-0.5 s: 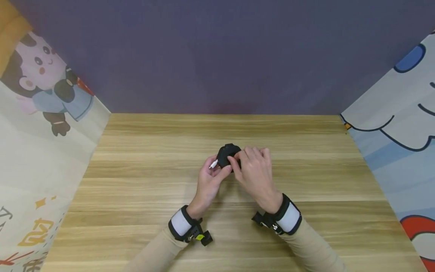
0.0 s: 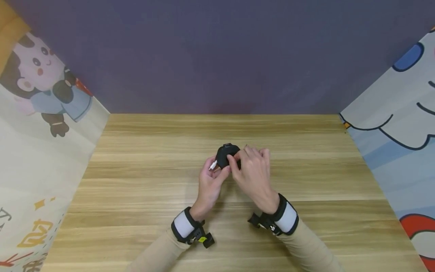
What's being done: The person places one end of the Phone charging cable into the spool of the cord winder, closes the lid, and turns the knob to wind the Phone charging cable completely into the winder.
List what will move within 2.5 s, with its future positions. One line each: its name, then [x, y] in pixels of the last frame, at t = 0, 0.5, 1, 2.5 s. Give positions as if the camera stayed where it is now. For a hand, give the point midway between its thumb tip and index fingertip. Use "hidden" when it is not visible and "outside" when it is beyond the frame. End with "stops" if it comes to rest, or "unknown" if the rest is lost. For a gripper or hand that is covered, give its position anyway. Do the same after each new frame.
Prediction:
left hand: [228, 161] [226, 161] [225, 158] [219, 162]

